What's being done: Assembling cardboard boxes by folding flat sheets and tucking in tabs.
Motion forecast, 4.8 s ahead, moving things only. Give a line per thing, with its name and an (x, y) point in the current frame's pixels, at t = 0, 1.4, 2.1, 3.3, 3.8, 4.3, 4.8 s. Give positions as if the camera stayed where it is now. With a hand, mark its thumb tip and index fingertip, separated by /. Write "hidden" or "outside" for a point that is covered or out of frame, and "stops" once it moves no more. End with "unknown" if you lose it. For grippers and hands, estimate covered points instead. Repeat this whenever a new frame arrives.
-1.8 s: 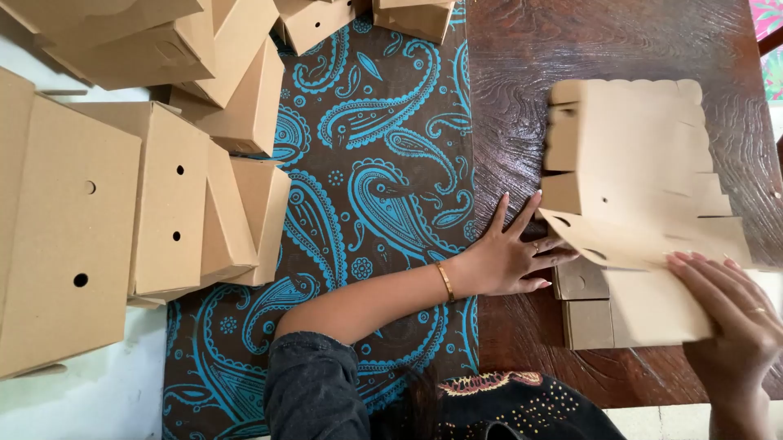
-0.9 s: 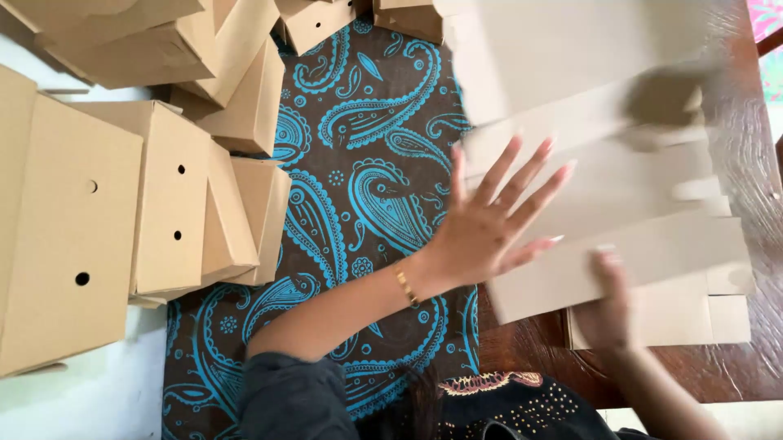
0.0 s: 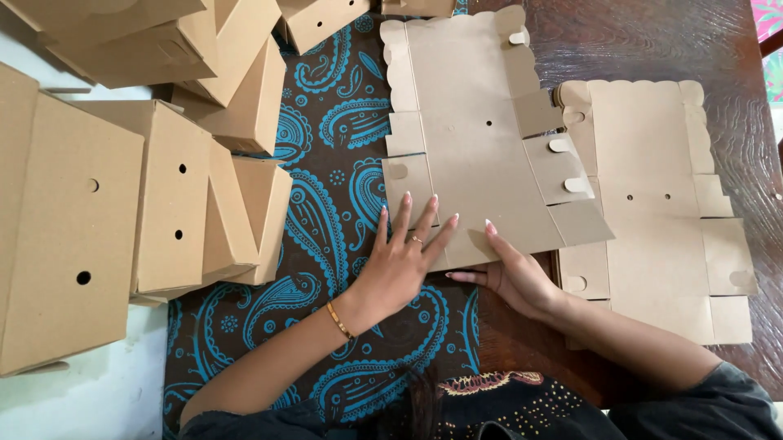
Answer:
scalloped brown cardboard box blank: (477, 147) (461, 146) (460, 142) (454, 139) (455, 138) (444, 154) (460, 139)
left hand: (412, 258)/(457, 221) (460, 263)/(446, 189) (455, 271)/(462, 209) (451, 237)/(454, 192) (455, 235)/(456, 200) (424, 206)/(409, 200) (373, 166)/(344, 125)
right hand: (490, 228)/(461, 231) (459, 304)/(447, 223) (490, 265)/(465, 243) (476, 232)/(471, 187) (504, 234)/(484, 195) (525, 183)/(532, 168) (554, 160)/(546, 173)

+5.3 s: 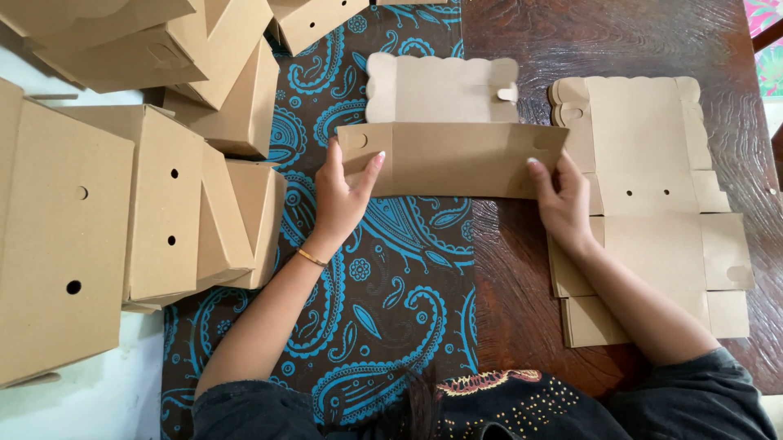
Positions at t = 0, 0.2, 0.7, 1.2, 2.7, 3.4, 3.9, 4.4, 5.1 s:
scalloped brown cardboard box blank: (449, 141) (445, 140) (437, 144) (437, 146) (452, 152) (439, 168) (439, 168) (450, 170) (458, 177)
left hand: (380, 159)/(357, 141) (383, 160)/(353, 141) (398, 178)/(387, 134) (409, 202)/(392, 145) (391, 176)/(355, 154) (429, 228)/(421, 160) (430, 233)/(429, 183) (419, 202)/(411, 179) (387, 174)/(373, 180)
right hand: (534, 163)/(537, 160) (513, 180)/(549, 141) (482, 207)/(495, 153) (515, 192)/(507, 160) (524, 179)/(550, 149) (476, 228)/(486, 160) (499, 225)/(484, 168) (523, 177)/(512, 171) (529, 174)/(528, 169)

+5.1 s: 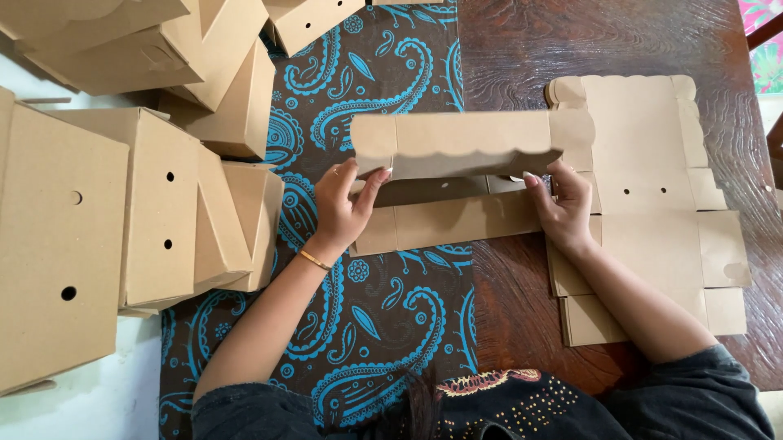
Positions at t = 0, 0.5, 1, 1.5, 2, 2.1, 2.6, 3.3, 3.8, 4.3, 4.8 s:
scalloped brown cardboard box blank: (455, 177) (459, 202) (455, 181) (448, 190) (452, 214) (454, 218) (451, 221) (449, 233) (442, 199) stops
left hand: (384, 175)/(370, 181) (381, 173)/(383, 164) (372, 172)/(367, 162) (362, 161)/(357, 153) (382, 179)/(379, 154) (384, 178)/(383, 156) (392, 188)/(386, 152) (400, 184)/(397, 178) (405, 210)/(411, 190) (419, 212)/(398, 148) (411, 214)/(402, 151)
right hand: (526, 174)/(526, 169) (522, 186)/(530, 168) (519, 179)/(519, 163) (521, 184)/(523, 164) (559, 175)/(544, 157) (543, 176)/(539, 159) (533, 177)/(533, 160) (522, 182)/(527, 170) (492, 204)/(489, 189) (474, 221)/(485, 157) (508, 205)/(491, 170)

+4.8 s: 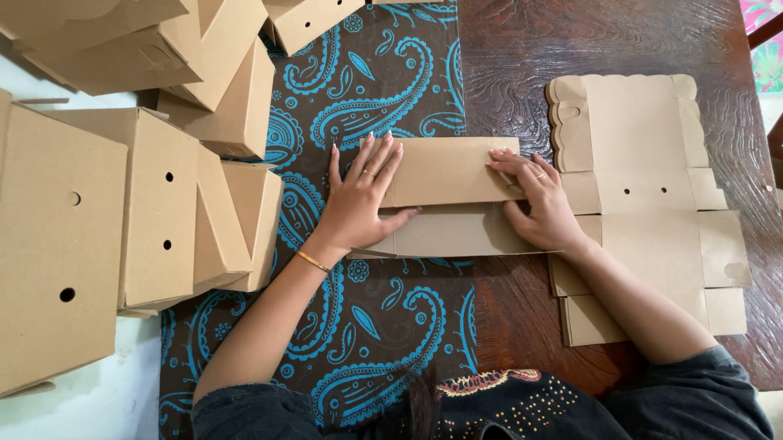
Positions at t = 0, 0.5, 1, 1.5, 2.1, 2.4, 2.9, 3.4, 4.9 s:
scalloped brown cardboard box blank: (443, 196) (448, 205) (448, 189) (446, 180) (444, 192) (435, 152) (432, 122) (435, 104) (439, 119)
left hand: (412, 213)/(402, 150) (366, 170)/(365, 141) (372, 163)/(378, 144) (384, 173)/(375, 135) (382, 170)/(371, 138) (393, 171)/(366, 132) (420, 218)/(399, 146) (416, 202)/(427, 187) (439, 247)/(439, 215)
right hand: (509, 204)/(492, 169) (527, 169)/(558, 143) (534, 161)/(552, 145) (489, 299)/(470, 234) (462, 345)/(427, 276) (458, 287)/(443, 241) (459, 249)/(453, 203) (481, 215)/(471, 198) (460, 245)/(455, 213)

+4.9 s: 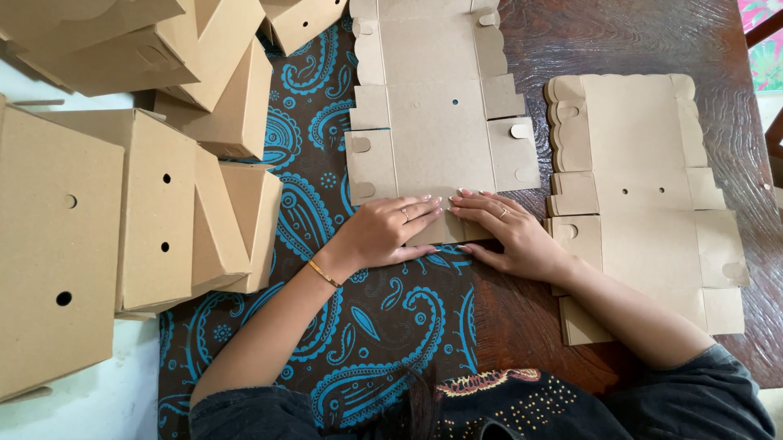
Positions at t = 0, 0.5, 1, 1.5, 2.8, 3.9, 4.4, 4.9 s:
scalloped brown cardboard box blank: (438, 120) (439, 117) (437, 115) (435, 117) (442, 125) (437, 140) stops
left hand: (438, 249)/(438, 216) (430, 221)/(415, 210) (415, 198)/(420, 195) (430, 209)/(414, 202) (431, 238)/(443, 213) (429, 223)/(429, 189) (432, 234)/(436, 182) (434, 240)/(437, 183)
right hand: (459, 246)/(454, 214) (498, 214)/(488, 206) (517, 199)/(496, 191) (500, 211)/(490, 204) (482, 231)/(468, 214) (474, 217)/(466, 189) (454, 265)/(445, 208) (457, 261)/(443, 219)

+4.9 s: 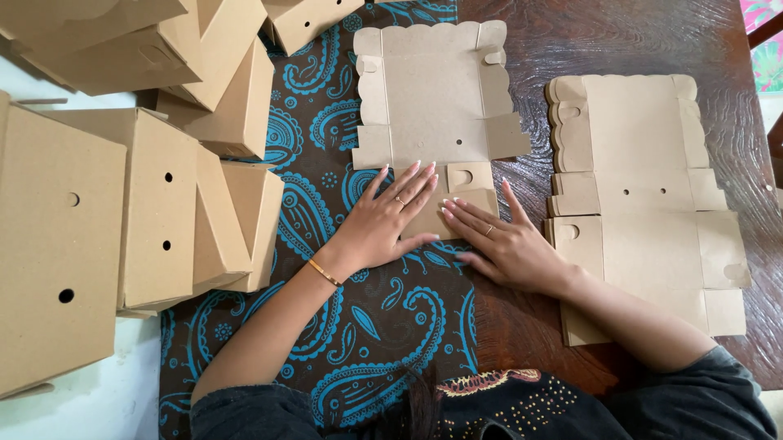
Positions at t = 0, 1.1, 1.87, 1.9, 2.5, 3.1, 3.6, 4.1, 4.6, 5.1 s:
scalloped brown cardboard box blank: (438, 139) (441, 162) (441, 155) (441, 155) (442, 155) (442, 157) (441, 159) (446, 169) stops
left hand: (435, 239)/(438, 182) (439, 251)/(429, 219) (436, 222)/(433, 164) (436, 222)/(436, 167) (438, 278)/(444, 198) (437, 269)/(441, 193) (413, 226)/(428, 208) (429, 226)/(405, 229) (430, 226)/(432, 196) (429, 226)/(426, 172)
right hand: (458, 260)/(444, 218) (463, 241)/(468, 200) (464, 232)/(512, 147) (464, 231)/(511, 146) (462, 237)/(457, 187) (469, 242)/(461, 196) (482, 217)/(473, 208) (494, 219)/(495, 220) (478, 216)/(481, 208) (476, 222)/(477, 216)

